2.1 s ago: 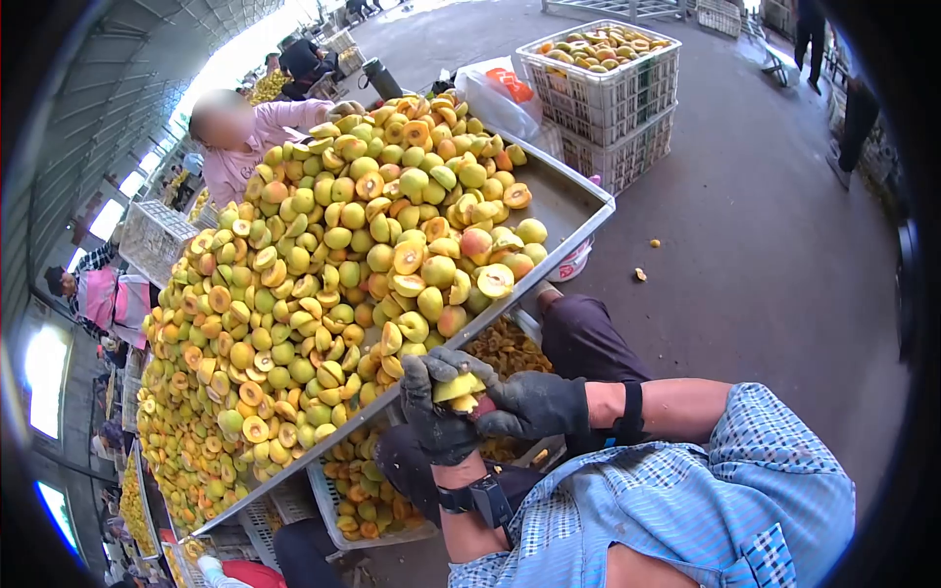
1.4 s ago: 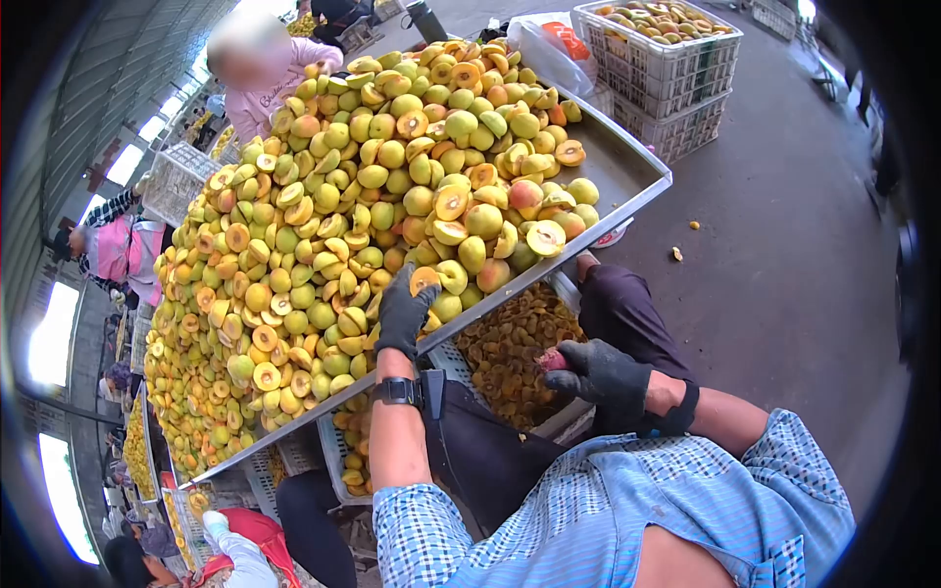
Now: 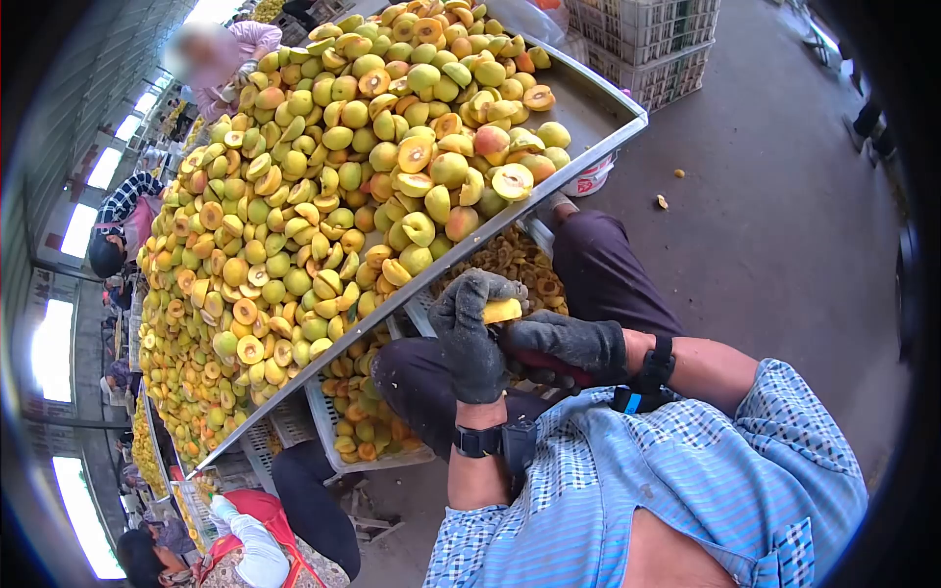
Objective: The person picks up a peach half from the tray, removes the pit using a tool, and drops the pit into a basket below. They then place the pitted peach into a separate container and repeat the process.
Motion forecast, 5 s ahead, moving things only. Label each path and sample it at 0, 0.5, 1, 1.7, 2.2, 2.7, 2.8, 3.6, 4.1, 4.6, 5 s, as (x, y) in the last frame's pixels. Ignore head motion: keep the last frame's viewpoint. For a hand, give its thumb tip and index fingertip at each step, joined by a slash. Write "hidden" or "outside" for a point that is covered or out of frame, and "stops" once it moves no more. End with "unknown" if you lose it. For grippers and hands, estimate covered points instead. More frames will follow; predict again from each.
red-handled pitting tool: (526, 353) (519, 295) (509, 303) (485, 315) (508, 314) (470, 368) (477, 330) (479, 316) (491, 300) (487, 327) (479, 333)
yellow-orange peach half: hidden (323, 324) (370, 267) (456, 305) (490, 299) (400, 335) (344, 360) hidden hidden hidden hidden
yellow peach half: (396, 272) (396, 272) (396, 272) (396, 272) (396, 272) (396, 272) (396, 272) (388, 276) (454, 297) (434, 323) (446, 339)
peach pit with flesh: hidden hidden hidden hidden hidden (448, 358) (460, 323) hidden hidden hidden hidden
peach pit with flesh: hidden hidden hidden hidden hidden hidden hidden hidden (460, 298) (435, 324) (455, 335)
left hand: (472, 280)/(497, 287) (333, 313)/(316, 306) (367, 268)/(364, 248) (407, 298)/(441, 284) (460, 277)/(487, 280) (351, 324)/(390, 324) (312, 345)/(337, 339) (403, 277)/(388, 256) (416, 303)/(439, 271) (391, 323)/(430, 298) (407, 326)/(444, 314)
right hand: (504, 327)/(512, 364) (502, 313)/(515, 300) (498, 330)/(510, 319) (476, 335)/(468, 294) (495, 335)/(492, 328) (464, 371)/(451, 380) (473, 358)/(474, 366) (477, 335)/(487, 319) (482, 324)/(501, 305) (478, 350)/(493, 335) (471, 360)/(487, 358)

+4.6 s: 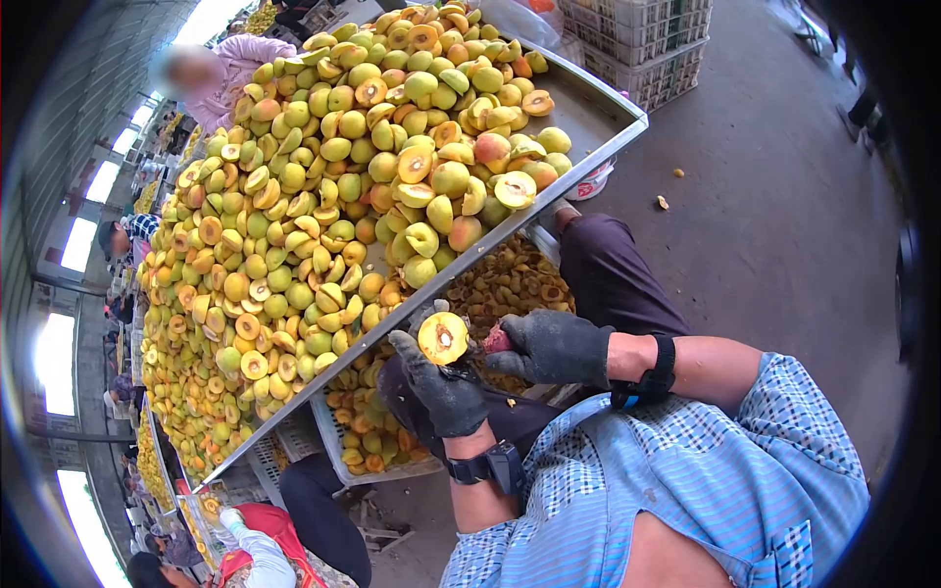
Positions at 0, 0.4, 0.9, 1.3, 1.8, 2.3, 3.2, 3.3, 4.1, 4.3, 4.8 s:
red-handled pitting tool: (496, 340) (487, 346) (483, 342) (493, 353) (492, 384) (522, 341) (495, 352) (491, 330) (528, 328) (527, 347) (520, 357)
yellow peach half: (443, 338) (453, 354) (456, 339) (460, 353) (436, 347) hidden hidden hidden hidden hidden hidden
yellow-green peach half: (421, 272) (421, 272) (421, 272) (421, 272) (421, 272) (418, 268) (466, 386) (468, 374) (505, 363) (513, 382) (472, 378)
peach pit with flesh: (443, 338) (464, 349) (463, 340) (469, 349) (478, 364) hidden hidden hidden hidden hidden hidden
left hand: (398, 339)/(436, 312) (414, 341)/(451, 328) (409, 331)/(443, 305) (409, 327)/(460, 324) (379, 334)/(425, 333) (422, 264)/(393, 262) (432, 378)/(464, 354) (442, 368)/(469, 345) (462, 358)/(486, 337) (514, 366)/(505, 354) (429, 385)/(445, 345)
right hand: (487, 363)/(501, 347) (480, 374)/(496, 370) (474, 369)/(480, 349) (484, 375)/(494, 392) (496, 368)/(510, 398) (515, 361)/(525, 347) (492, 369)/(474, 338) (492, 367)/(476, 338) (521, 367)/(511, 347) (526, 384)/(523, 355) (515, 383)/(520, 362)

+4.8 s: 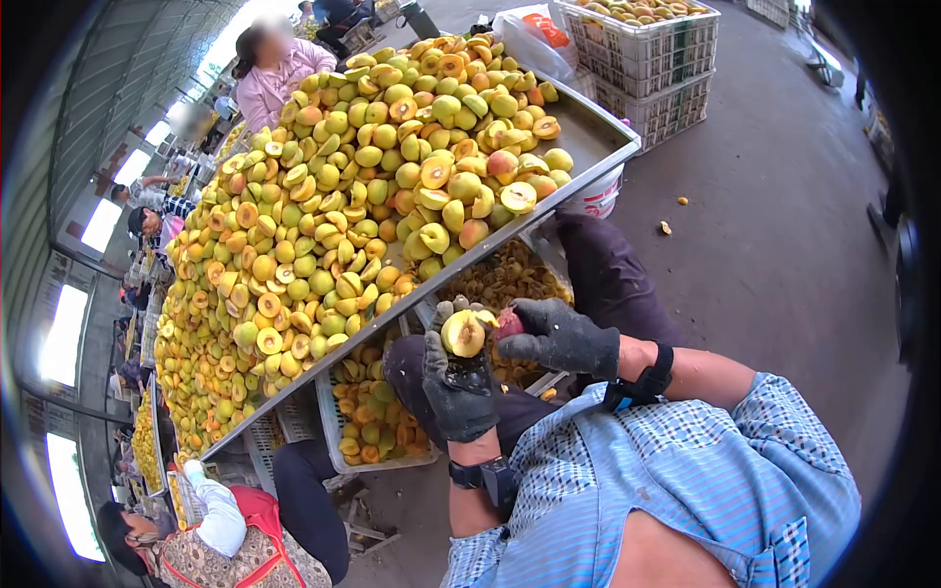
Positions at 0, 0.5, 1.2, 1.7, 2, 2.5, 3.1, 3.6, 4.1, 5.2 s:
red-handled pitting tool: (507, 323) (485, 327) (470, 301) (482, 306) (475, 291) (476, 305) (477, 315) (516, 289) (532, 260) (479, 272)
yellow-green peach half: (463, 334) (438, 312) (447, 303) (459, 290) (451, 278) (457, 287) (435, 302) hidden hidden hidden
yellow-green peach half: (434, 237) (434, 237) (434, 237) (434, 237) (434, 237) (434, 237) (434, 237) (434, 237) (424, 231) (449, 256)
peach pit with flesh: (466, 335) (437, 308) (451, 296) hidden hidden hidden (453, 315) hidden hidden hidden
left hand: (426, 339)/(444, 308) (405, 313)/(425, 288) (411, 298)/(436, 278) (434, 274)/(449, 269) (434, 249)/(461, 261) (422, 264)/(451, 275) (393, 293)/(411, 280) (395, 279)/(383, 268) (435, 242)/(420, 221) (417, 259)/(442, 236)
right hand: (500, 344)/(508, 331) (481, 341)/(492, 338) (467, 317)/(473, 297) (473, 326)/(470, 320) (464, 307)/(462, 312) (471, 320)/(460, 329) (481, 333)/(477, 328) (516, 293)/(525, 294) (528, 280)/(531, 271) (472, 295)/(479, 276)

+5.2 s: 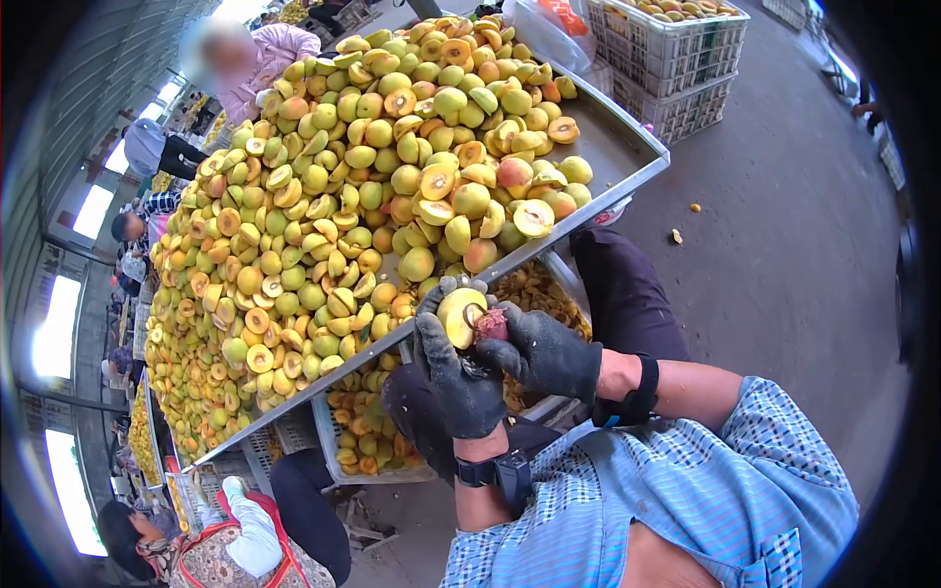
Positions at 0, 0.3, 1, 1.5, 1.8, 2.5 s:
red-handled pitting tool: (491, 323) (501, 317) (469, 325) (492, 330) (485, 341) (446, 366)
yellow-green peach half: (460, 316) (472, 316) (443, 322) (467, 331) (465, 331) (429, 355)
left hand: (422, 322)/(451, 288) (432, 319)/(459, 286) (408, 324)/(436, 294) (425, 320)/(455, 301) (422, 322)/(455, 305) (389, 336)/(427, 323)
right hand: (484, 353)/(491, 325) (495, 346)/(500, 316) (467, 350)/(475, 327) (491, 353)/(495, 333) (476, 369)/(471, 356) (435, 394)/(426, 385)

